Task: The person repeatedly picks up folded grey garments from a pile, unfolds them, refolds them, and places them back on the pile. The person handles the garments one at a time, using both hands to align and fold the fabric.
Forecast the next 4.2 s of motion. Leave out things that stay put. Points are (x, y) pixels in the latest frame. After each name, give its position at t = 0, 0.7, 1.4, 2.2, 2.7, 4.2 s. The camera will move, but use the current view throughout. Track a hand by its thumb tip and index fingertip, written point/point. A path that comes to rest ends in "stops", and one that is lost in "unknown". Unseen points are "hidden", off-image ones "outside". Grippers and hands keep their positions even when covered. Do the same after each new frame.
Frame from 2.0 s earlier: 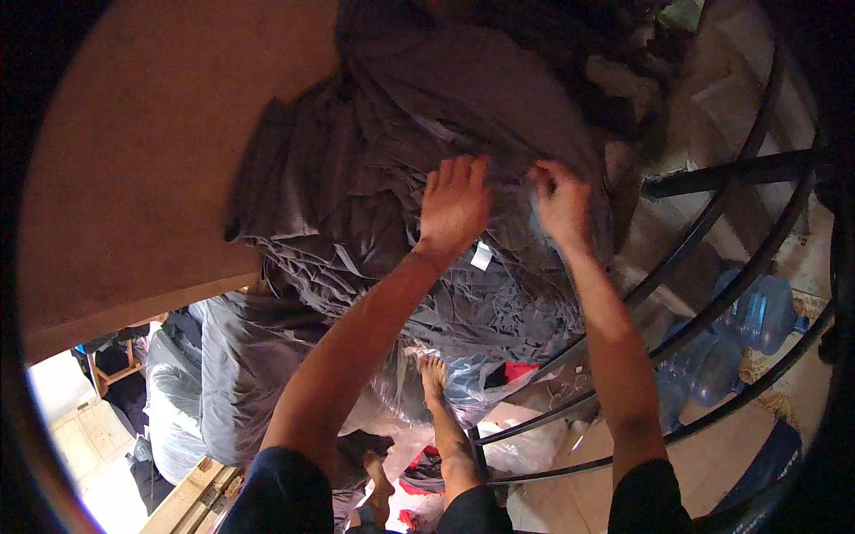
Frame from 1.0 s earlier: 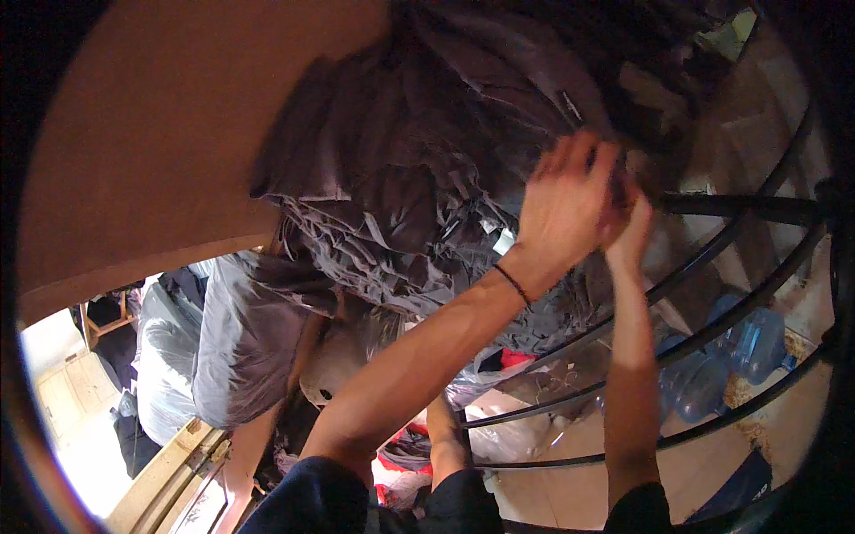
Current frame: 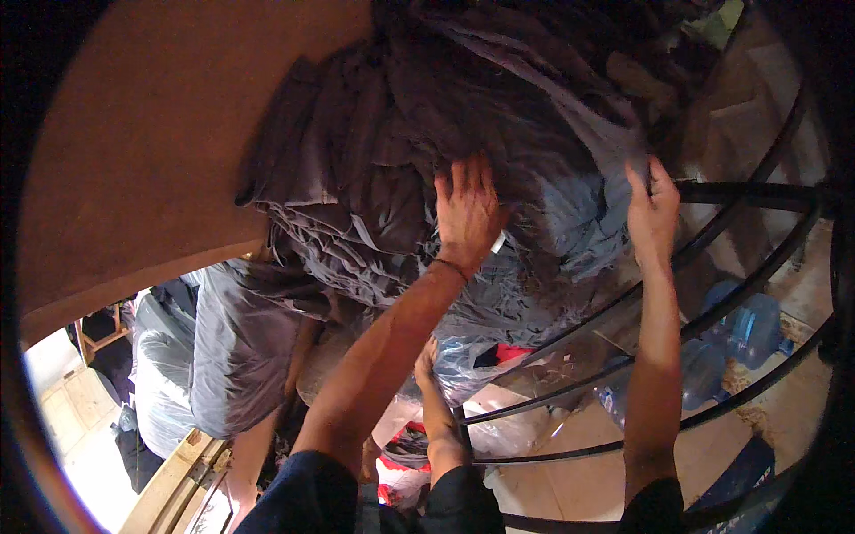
bunch of grey garments: (514, 60) (497, 80) (499, 93) (521, 74) (520, 160) (297, 513)
left hand: (504, 196)/(484, 154) (592, 200)/(574, 180) (490, 141)/(446, 123) (519, 198)/(485, 166) (472, 98)/(455, 101) (210, 524)/(199, 506)
right hand: (620, 172)/(629, 154) (581, 189)/(591, 170) (554, 201)/(566, 192) (641, 145)/(665, 122) (545, 350)/(552, 321) outside

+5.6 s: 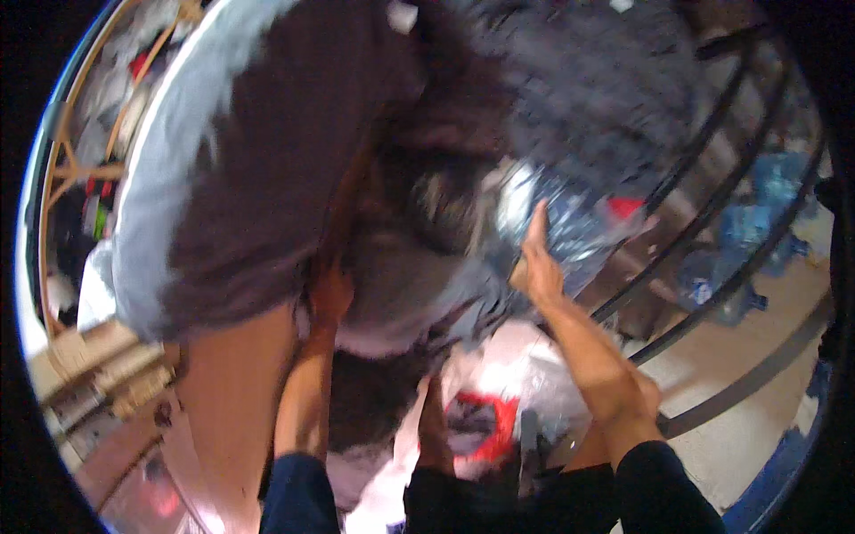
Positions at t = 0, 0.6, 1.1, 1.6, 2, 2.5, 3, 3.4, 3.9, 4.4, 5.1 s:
bunch of grey garments: (407, 294) (391, 283) stops
left hand: (350, 272)/(338, 250) outside (343, 173)/(355, 127) outside outside outside outside outside outside outside outside
right hand: (524, 268)/(528, 228) (657, 29)/(674, 19) (647, 35)/(666, 27) outside outside outside (663, 16)/(664, 17) outside (696, 6)/(694, 7) (668, 40)/(662, 27) (665, 11)/(666, 4)

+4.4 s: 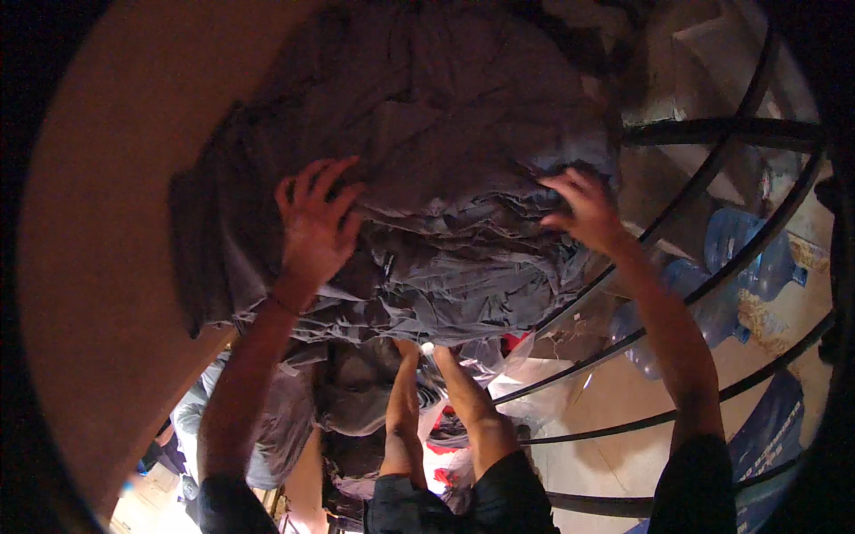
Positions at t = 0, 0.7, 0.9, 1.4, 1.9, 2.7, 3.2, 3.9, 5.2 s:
bunch of grey garments: (434, 120) (486, 86) (491, 90) (481, 117) (495, 110) (484, 136) (515, 88) (487, 89) (480, 127)
left hand: (355, 220)/(366, 175) (412, 139)/(413, 125) (412, 118)/(419, 104) (418, 205)/(418, 191) (419, 198)/(434, 181) (416, 221)/(412, 207) (456, 81)/(437, 55) (411, 35)/(399, 6) (417, 192)/(439, 170)
right hand: (552, 216)/(548, 190) (548, 185)/(558, 157) (596, 130)/(603, 111) (559, 212)/(555, 199) (590, 210)/(585, 195) (568, 206)/(571, 200) (627, 155)/(627, 141) (621, 108)/(630, 85) (569, 184)/(561, 174)

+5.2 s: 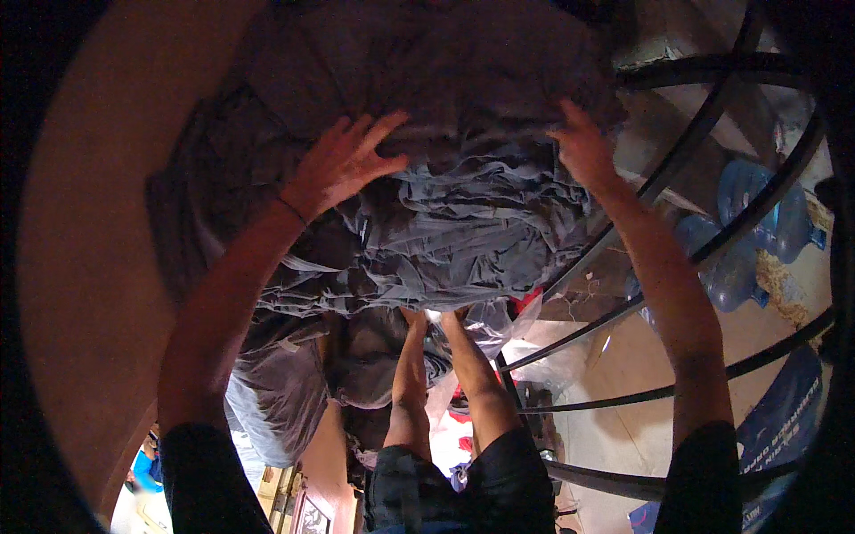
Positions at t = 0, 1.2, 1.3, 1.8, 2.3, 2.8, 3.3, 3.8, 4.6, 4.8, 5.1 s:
bunch of grey garments: (448, 80) (411, 498) (386, 491) (430, 429) (454, 398) (378, 503) outside (408, 477) (388, 381) (388, 394) (391, 408)
left hand: (384, 155)/(403, 129) (213, 526)/outside outside (455, 529)/(439, 530) (459, 484)/(453, 475) (344, 519)/(334, 527) outside (357, 479)/(352, 477) (355, 378)/(330, 358) (358, 381)/(347, 352) (358, 403)/(348, 376)
right hand: (558, 132)/(548, 121) (744, 411)/(809, 393) (739, 408)/(797, 380) (676, 392)/(693, 357) (657, 375)/(664, 349) (493, 533)/outside outside (452, 480)/(448, 473) (415, 374)/(419, 354) (434, 401)/(423, 395) (435, 423)/(424, 422)

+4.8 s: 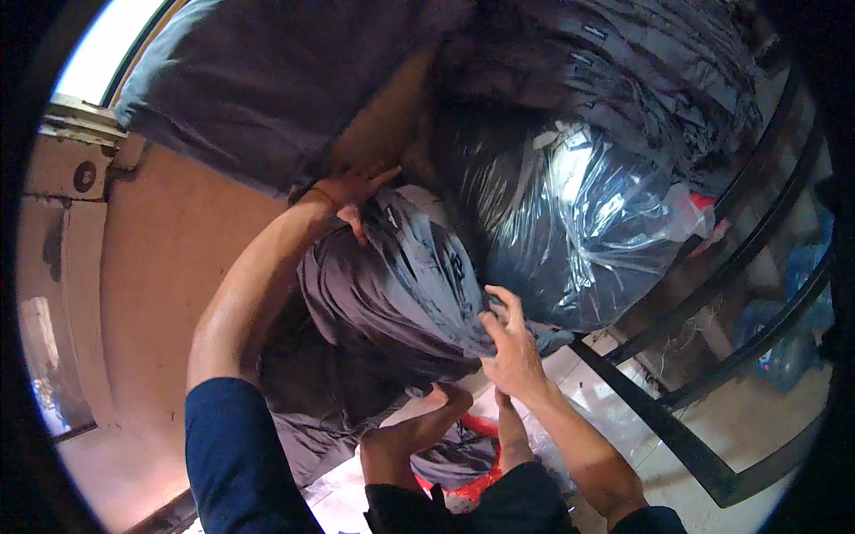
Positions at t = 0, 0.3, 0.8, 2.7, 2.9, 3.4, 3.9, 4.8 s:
bunch of grey garments: (401, 287) (384, 311) (377, 329) (521, 211) (530, 182) (547, 196) (622, 235) (347, 373)
left hand: (360, 240)/(390, 175) (328, 272)/(354, 217) (331, 281)/(366, 245) (403, 188)/(397, 126) (500, 142)/(495, 103) (446, 242)/(432, 243) (440, 262)/(449, 255) (298, 497)/(315, 503)
right hand: (485, 349)/(480, 315) (466, 394)/(451, 371) (449, 426)/(430, 414) (679, 251)/(682, 215) (572, 192)/(581, 156) (625, 248)/(646, 286) (792, 347)/(772, 322) (377, 369)/(384, 360)

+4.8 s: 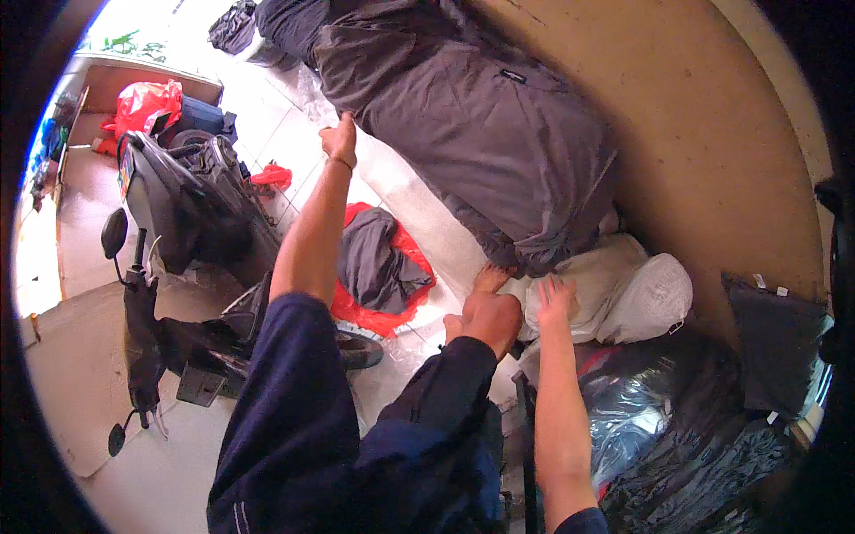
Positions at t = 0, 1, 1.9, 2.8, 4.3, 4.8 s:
bunch of grey garments: hidden (735, 467) (735, 467) (717, 512) outside (720, 478)
left hand: (350, 114)/(333, 131) (797, 391)/(801, 395) (817, 338)/(826, 327) (748, 498)/(746, 503) unknown
right hand: (574, 275)/(567, 270) outside (695, 514)/(697, 516) outside outside (701, 502)/(703, 504)

